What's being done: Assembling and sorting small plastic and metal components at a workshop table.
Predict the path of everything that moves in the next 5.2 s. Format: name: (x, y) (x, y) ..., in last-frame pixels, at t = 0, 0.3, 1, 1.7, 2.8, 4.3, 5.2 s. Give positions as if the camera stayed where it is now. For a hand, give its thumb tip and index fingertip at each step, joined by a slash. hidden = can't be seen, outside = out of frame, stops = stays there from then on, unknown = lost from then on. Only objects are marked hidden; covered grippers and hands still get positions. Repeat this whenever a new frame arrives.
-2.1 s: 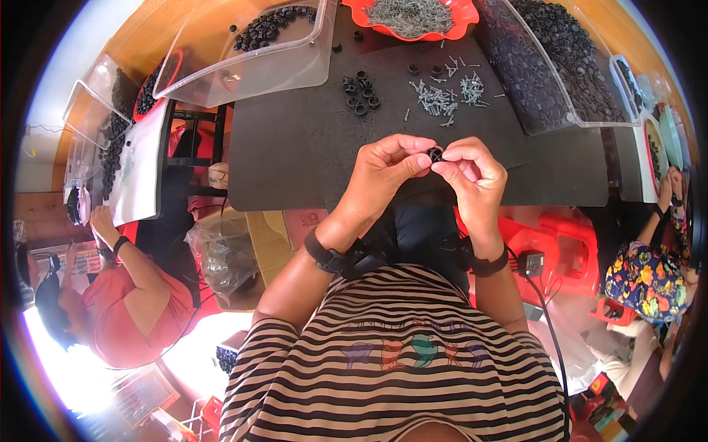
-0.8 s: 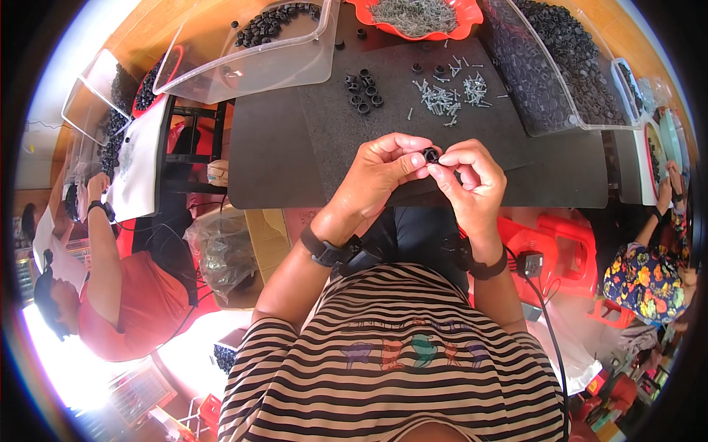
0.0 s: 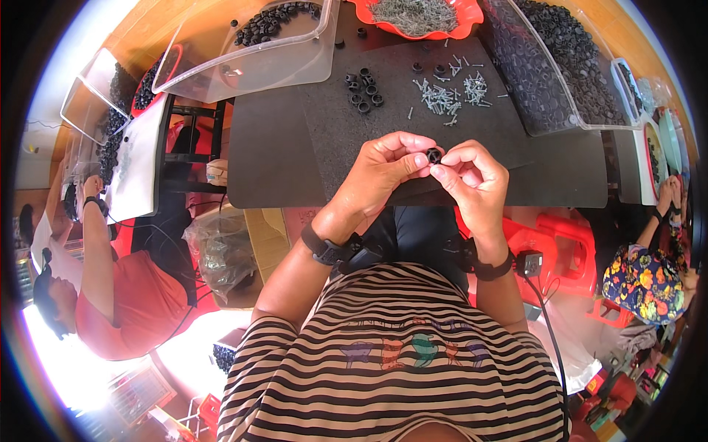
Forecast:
small black plastic cap: (434, 156) (435, 155) (435, 160) (438, 165) (437, 167) (433, 172) (447, 161)
left hand: (421, 157)/(429, 145) (421, 157)/(429, 145) (422, 162)/(432, 151) (427, 164)/(437, 155) (426, 165)/(436, 160) (418, 163)/(424, 148) (421, 161)/(429, 154)
right hand: (437, 169)/(444, 163) (436, 169)/(444, 164) (434, 168)/(444, 165) (434, 173)/(449, 163) (430, 174)/(446, 169) (425, 180)/(437, 156) (439, 165)/(444, 153)

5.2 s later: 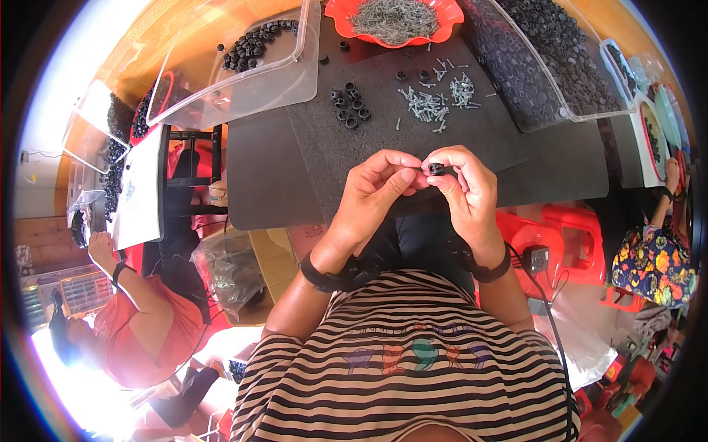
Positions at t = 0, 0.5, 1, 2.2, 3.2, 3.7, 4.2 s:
small black plastic cap: (437, 169) (426, 165) (421, 168) (419, 173) (414, 182) (415, 182) hidden
left hand: (411, 172)/(419, 164) (419, 166)/(422, 152) (419, 171)/(425, 160) (409, 177)/(410, 165) (409, 187)/(407, 178) (405, 185)/(403, 178) (412, 179)/(413, 170)
right hand: (429, 174)/(433, 162) (425, 172)/(432, 157) (427, 172)/(433, 170) (406, 189)/(424, 168) (410, 189)/(422, 176) (408, 192)/(420, 179) (417, 164)/(421, 170)

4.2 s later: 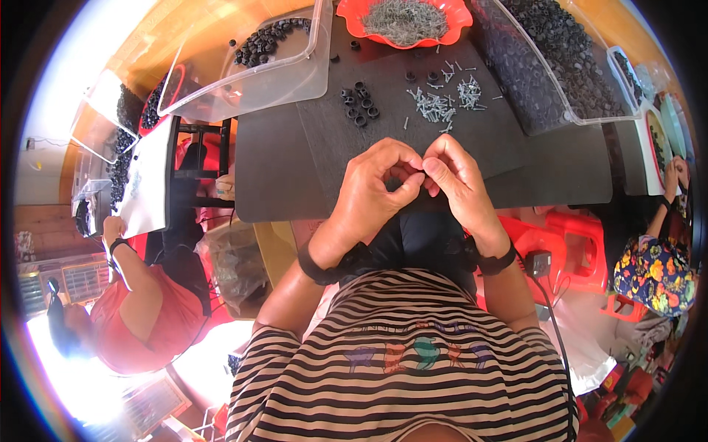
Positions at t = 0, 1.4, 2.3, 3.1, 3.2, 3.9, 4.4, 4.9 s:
small black plastic cap: hidden (427, 161) (431, 178) (427, 185) (424, 186) (461, 136) (483, 104) (477, 143)
left hand: (417, 176)/(418, 167) (420, 163)/(418, 157) (423, 186)/(421, 172) (421, 188)/(414, 181) (418, 188)/(412, 181) (428, 125)/(429, 122) (486, 94)/(484, 96) (474, 129)/(471, 115)
right hand: (422, 161)/(426, 168) (425, 165)/(434, 162) (429, 183)/(433, 169) (415, 194)/(431, 179) (413, 193)/(428, 178) (459, 154)/(470, 128) (470, 150)/(481, 121) (471, 151)/(477, 128)

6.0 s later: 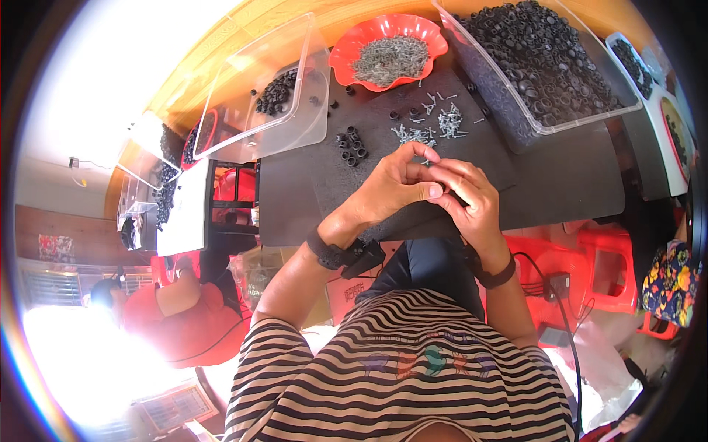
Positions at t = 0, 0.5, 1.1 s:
left hand: (436, 187)/(438, 163) (263, 59)/(263, 47) (343, 158)/(344, 146)
right hand: (434, 193)/(436, 167) (437, 189)/(436, 170) (449, 175)/(448, 175)

